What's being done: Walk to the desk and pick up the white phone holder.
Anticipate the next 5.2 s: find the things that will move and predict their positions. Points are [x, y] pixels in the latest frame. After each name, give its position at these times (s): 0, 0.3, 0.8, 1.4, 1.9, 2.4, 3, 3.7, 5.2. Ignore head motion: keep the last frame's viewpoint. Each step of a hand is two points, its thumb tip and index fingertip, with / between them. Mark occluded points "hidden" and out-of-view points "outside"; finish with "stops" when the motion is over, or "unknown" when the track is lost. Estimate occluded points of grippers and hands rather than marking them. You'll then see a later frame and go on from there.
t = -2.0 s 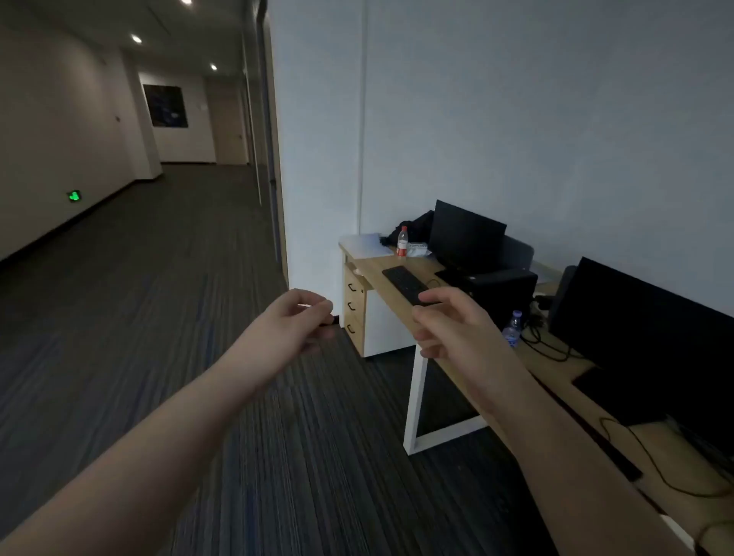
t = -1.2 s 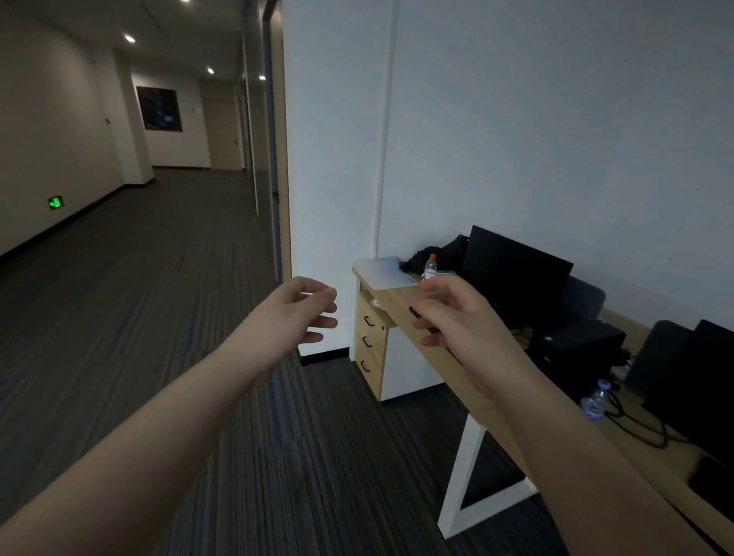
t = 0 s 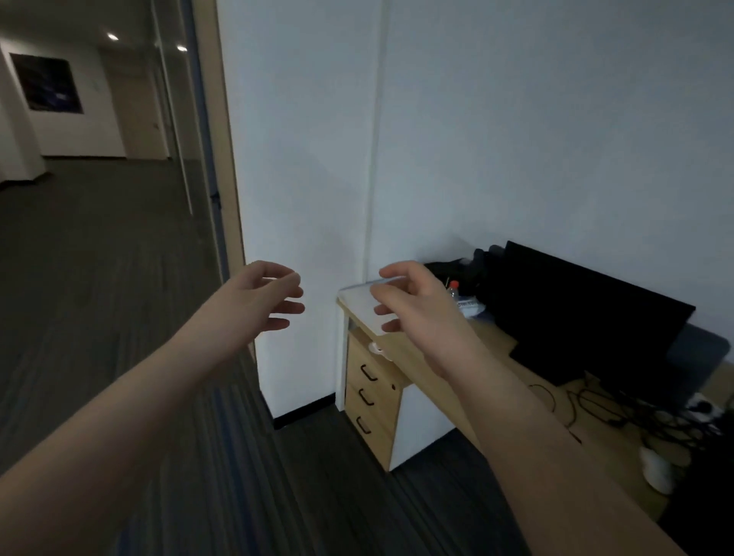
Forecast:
left hand: [296, 273]/[297, 277] [280, 228]/[284, 232] [326, 210]/[330, 213] [371, 193]/[373, 195] [381, 189]/[384, 192] [366, 190]/[368, 191] [354, 180]/[359, 182] [343, 197]/[348, 199] [361, 341]/[368, 332]
right hand: [377, 285]/[379, 273] [347, 245]/[353, 237] [372, 216]/[376, 213] [403, 203]/[408, 202] [402, 200]/[409, 197] [390, 198]/[396, 194] [370, 185]/[378, 183] [353, 205]/[360, 202] [376, 359]/[379, 356]

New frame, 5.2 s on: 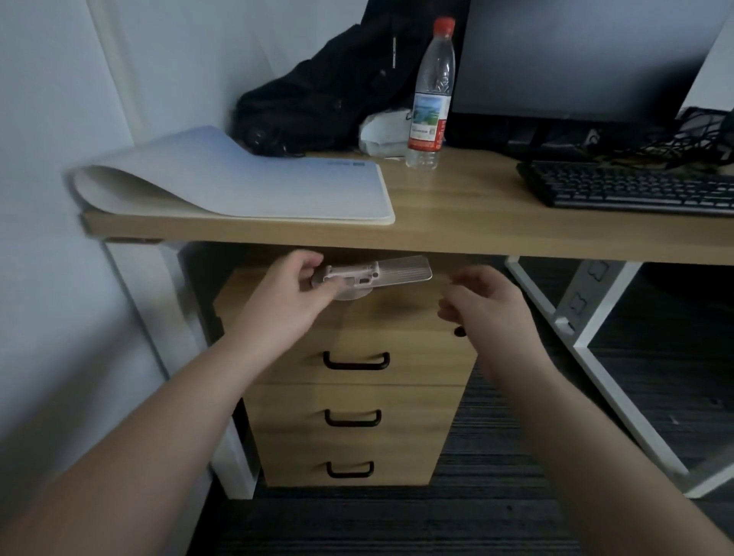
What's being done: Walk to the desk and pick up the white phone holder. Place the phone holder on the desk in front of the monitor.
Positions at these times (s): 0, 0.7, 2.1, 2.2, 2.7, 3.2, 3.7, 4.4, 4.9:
white folding phone holder: [369, 276] [372, 276] outside outside hidden hidden outside outside outside
left hand: [346, 279]/[325, 249] [360, 283]/[347, 263] outside outside unknown
right hand: [448, 288]/[444, 275] [420, 278]/[420, 263] outside outside unknown

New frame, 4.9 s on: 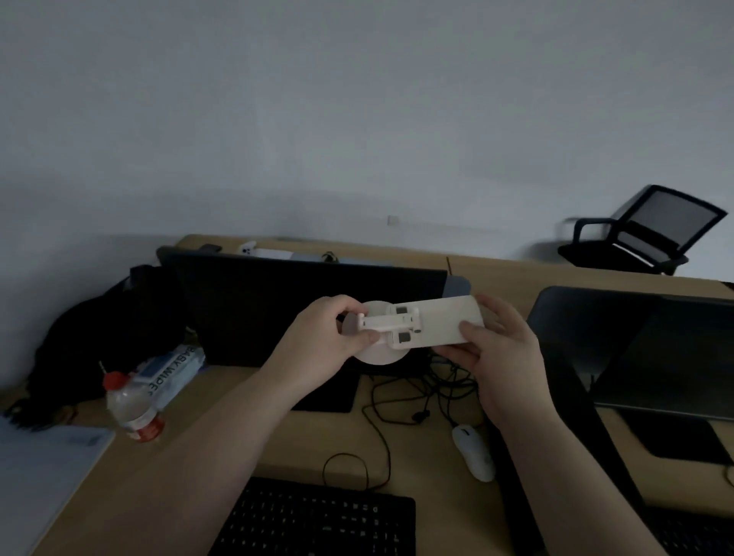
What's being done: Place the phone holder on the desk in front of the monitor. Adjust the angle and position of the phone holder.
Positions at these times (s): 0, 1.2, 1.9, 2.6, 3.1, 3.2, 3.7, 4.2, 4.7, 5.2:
white folding phone holder: [411, 327] [385, 426] [384, 429] [382, 429] [384, 428] [384, 426] [375, 418] [382, 433] [377, 424] [370, 428]
left hand: [376, 329]/[369, 304] [359, 431]/[355, 417] [357, 434]/[352, 418] [352, 439]/[349, 412] [361, 446]/[359, 417] [362, 445]/[359, 418] [361, 447]/[358, 423] [358, 444]/[364, 419] [366, 436]/[363, 418] [351, 431]/[357, 428]
right hand: [461, 326]/[472, 297] [411, 430]/[416, 411] [409, 431]/[415, 414] [412, 426]/[413, 427] [404, 426]/[405, 427] [403, 423]/[404, 425] [386, 415]/[384, 412] [392, 433]/[386, 417] [391, 423]/[384, 415] [385, 430]/[378, 419]

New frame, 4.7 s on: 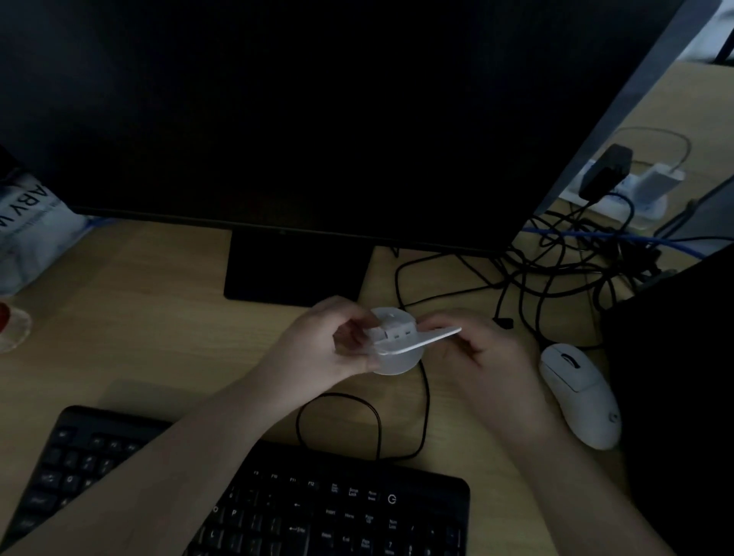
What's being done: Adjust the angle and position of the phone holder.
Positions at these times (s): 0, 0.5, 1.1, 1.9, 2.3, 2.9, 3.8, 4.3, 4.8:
white folding phone holder: [404, 340] [390, 346] [385, 328] [384, 330] [383, 331] [383, 331] [384, 337] stops
left hand: [380, 360]/[376, 327] [352, 347]/[364, 342] [372, 342]/[358, 362] [368, 344]/[375, 353] [368, 347]/[378, 363] [368, 355]/[374, 361] [364, 351]/[355, 330] [363, 347]/[368, 346] [369, 349]/[373, 342]
right hand: [432, 341]/[419, 328] [419, 353]/[407, 333] [404, 330]/[402, 359] [395, 379]/[383, 361] [388, 354]/[376, 354] [405, 329]/[399, 343] [409, 333]/[400, 347] [409, 339]/[402, 357] [409, 332]/[402, 348]

